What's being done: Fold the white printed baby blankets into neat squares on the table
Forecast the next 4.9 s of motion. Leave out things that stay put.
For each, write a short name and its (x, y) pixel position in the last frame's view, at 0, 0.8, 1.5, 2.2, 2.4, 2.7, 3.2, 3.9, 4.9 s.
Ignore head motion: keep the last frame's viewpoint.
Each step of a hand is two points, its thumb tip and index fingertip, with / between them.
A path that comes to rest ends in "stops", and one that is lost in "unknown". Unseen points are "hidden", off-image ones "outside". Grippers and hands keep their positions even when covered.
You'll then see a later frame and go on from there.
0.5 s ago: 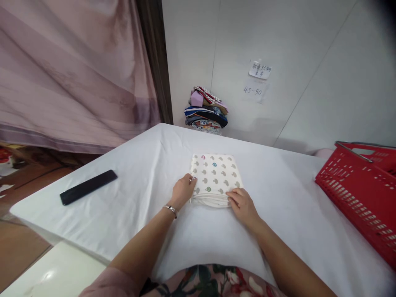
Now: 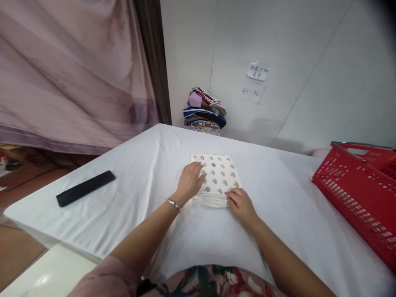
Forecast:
white printed baby blanket: (214, 179) (214, 180) (214, 180) (214, 180) (214, 180) (214, 180) (213, 179) (206, 177) (206, 175)
left hand: (203, 175)/(203, 168) (208, 186)/(207, 176) (209, 186)/(208, 177) (210, 186)/(208, 177) (209, 187)/(208, 177) (209, 187)/(208, 177) (198, 176)/(191, 168) (185, 169)/(182, 164) (204, 199)/(213, 194)
right hand: (230, 198)/(224, 195) (220, 169)/(220, 161) (212, 163)/(214, 157) (200, 165)/(201, 159) (202, 167)/(202, 160) (216, 177)/(215, 169) (232, 180)/(234, 172) (222, 195)/(223, 181) (219, 203)/(213, 201)

